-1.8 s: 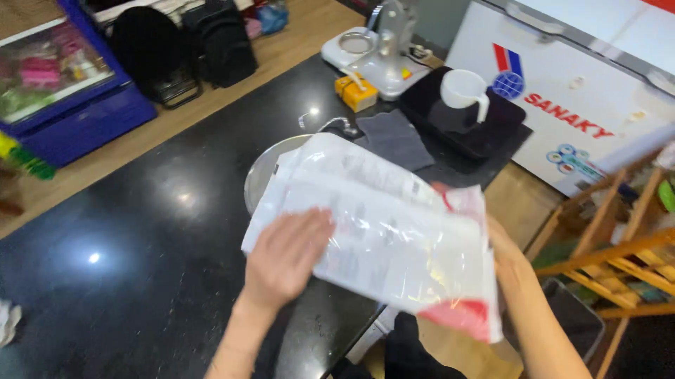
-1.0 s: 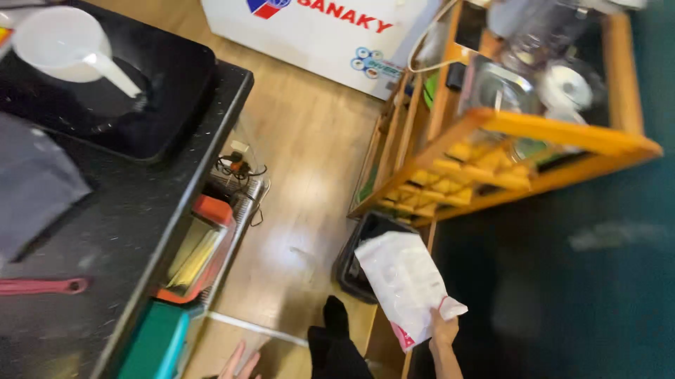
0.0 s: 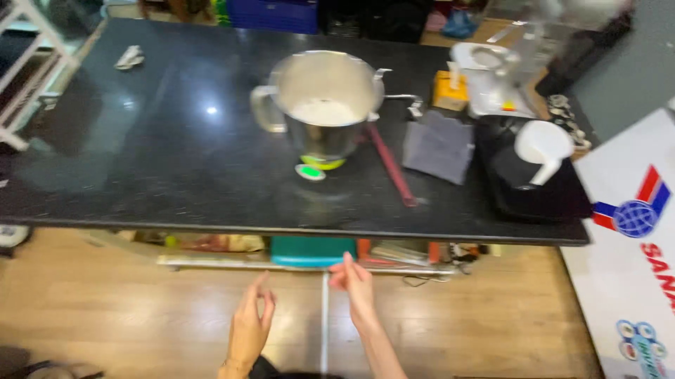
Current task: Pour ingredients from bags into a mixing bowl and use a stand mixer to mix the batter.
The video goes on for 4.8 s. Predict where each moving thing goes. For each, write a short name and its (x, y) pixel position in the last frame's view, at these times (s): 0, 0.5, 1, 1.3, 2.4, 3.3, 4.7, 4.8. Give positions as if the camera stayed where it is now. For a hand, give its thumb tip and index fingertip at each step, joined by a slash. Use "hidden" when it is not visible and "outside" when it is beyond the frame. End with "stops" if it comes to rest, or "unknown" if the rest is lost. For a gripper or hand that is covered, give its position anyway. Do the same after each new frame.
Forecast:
open cardboard box of baking supplies: hidden hidden hidden hidden (346, 96) (346, 96) (364, 110) (362, 111)
left hand: (272, 298)/(267, 274) outside outside outside unknown
right hand: (346, 261)/(335, 269) (144, 166)/(141, 176) (86, 84)/(86, 85) (121, 78)/(124, 79) (221, 9)/(227, 16) (304, 127)/(314, 130) (271, 128)/(271, 132) (268, 150)/(265, 149)

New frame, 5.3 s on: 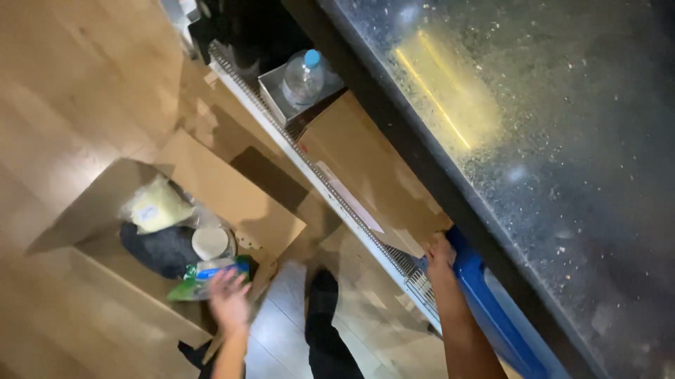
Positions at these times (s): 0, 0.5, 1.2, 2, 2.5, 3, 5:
open cardboard box of baking supplies: (179, 244) (179, 244) (179, 244) (179, 244) (179, 244) (190, 249) (230, 154)
full Puratos cake mix bag: hidden (380, 165) (387, 160) (415, 284) hidden hidden outside
left hand: (239, 286)/(222, 270) (385, 196)/(347, 191) (351, 215)/(338, 215) (362, 215)/(357, 215) (340, 281)/(343, 274) (174, 321)/(168, 327) (302, 226)/(288, 221)
right hand: (428, 243)/(429, 249) (418, 292)/(423, 271) (379, 155)/(381, 166) (447, 286)/(451, 277) unknown

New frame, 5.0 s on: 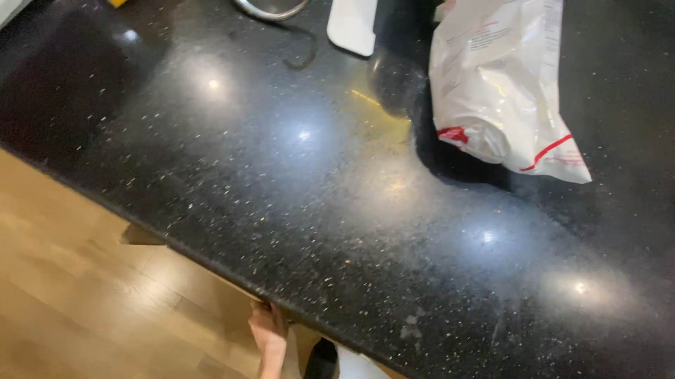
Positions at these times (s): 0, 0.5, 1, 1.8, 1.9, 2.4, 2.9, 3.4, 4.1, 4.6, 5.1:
full Puratos cake mix bag: (501, 84) (501, 84) (501, 84) (501, 84) (501, 84) (501, 84) (501, 84) (501, 84) (526, 111) (667, 78) outside

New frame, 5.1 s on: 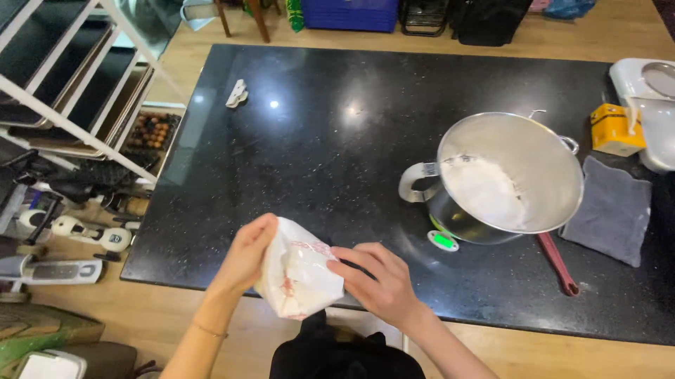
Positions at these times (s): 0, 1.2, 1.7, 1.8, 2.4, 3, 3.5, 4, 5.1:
full Puratos cake mix bag: (298, 268) (324, 213) (334, 185) (335, 181) hidden hidden hidden hidden (353, 248)
blue and yellow scissors: hidden hidden hidden hidden hidden hidden outside hidden (623, 353)
left hand: (274, 222)/(282, 232) (271, 193)/(275, 193) (302, 192)/(305, 190) (298, 192)/(297, 184) outside outside outside unknown
right hand: (342, 279)/(332, 259) (385, 190)/(388, 194) (348, 165)/(362, 147) (348, 203)/(357, 188) outside unknown

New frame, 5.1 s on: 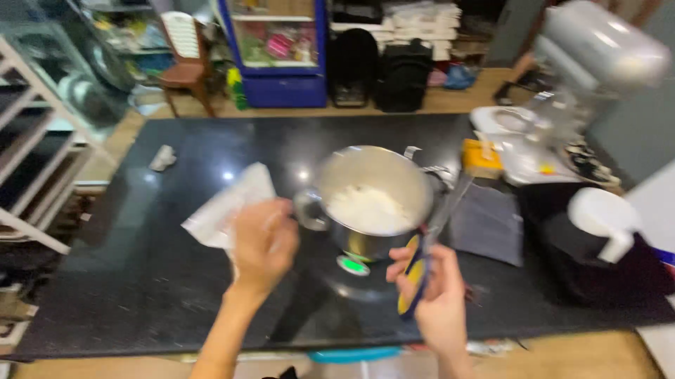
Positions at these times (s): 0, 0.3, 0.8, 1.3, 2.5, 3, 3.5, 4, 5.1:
full Puratos cake mix bag: (230, 208) (234, 215) (226, 193) (231, 193) (238, 191) (240, 193) (243, 197) (243, 197) (400, 72)
blue and yellow scissors: (427, 247) (272, 269) (280, 240) (237, 287) (214, 228) (215, 200) (264, 223) (289, 257) (322, 224)
small white plastic bag corner: hidden hidden hidden hidden hidden (210, 201) (189, 240) hidden (202, 229)
left hand: (293, 225)/(284, 213) (211, 215)/(209, 214) (217, 188)/(219, 196) (219, 201)/(225, 204) (220, 214)/(224, 212) (211, 217)/(219, 216) (191, 247)/(196, 249) (190, 194)/(201, 200) outside
right hand: (398, 281)/(414, 251) (266, 282)/(277, 274) (275, 255)/(289, 248) (232, 290)/(234, 288) (225, 229)/(218, 238) (224, 207)/(223, 221) (255, 237)/(268, 225) (286, 271)/(299, 263) (471, 98)/(425, 83)

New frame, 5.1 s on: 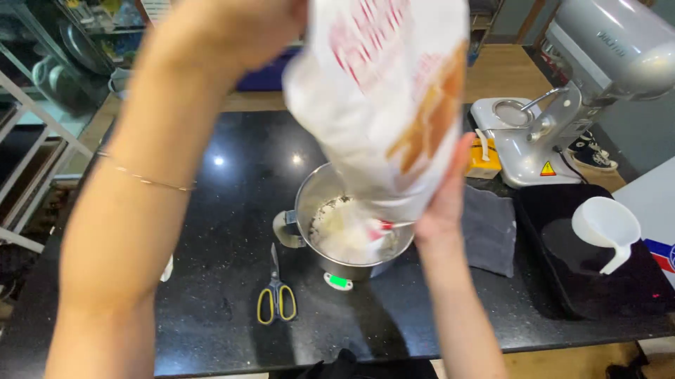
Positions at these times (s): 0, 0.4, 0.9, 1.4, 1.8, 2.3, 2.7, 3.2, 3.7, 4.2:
full Puratos cake mix bag: (385, 105) (455, 164) (453, 178) (455, 184) (465, 180) (466, 177) (464, 179) (463, 180) (457, 175) (465, 182)
left hand: (352, 3)/(365, 14) (398, 125)/(391, 134) (375, 164)/(381, 166) (369, 162)/(377, 163) (377, 161)/(381, 161) (380, 159)/(382, 158) (376, 158)/(378, 159) (377, 160)/(380, 163) (368, 160)/(369, 169) (414, 122)/(405, 132)
right hand: (471, 139)/(416, 113) (522, 175)/(506, 162) (507, 175)/(512, 155) (507, 178)/(515, 158) (519, 178)/(524, 157) (519, 180)/(523, 160) (517, 177)/(522, 157) (512, 175)/(523, 154) (507, 174)/(515, 154) (523, 204)/(515, 191)

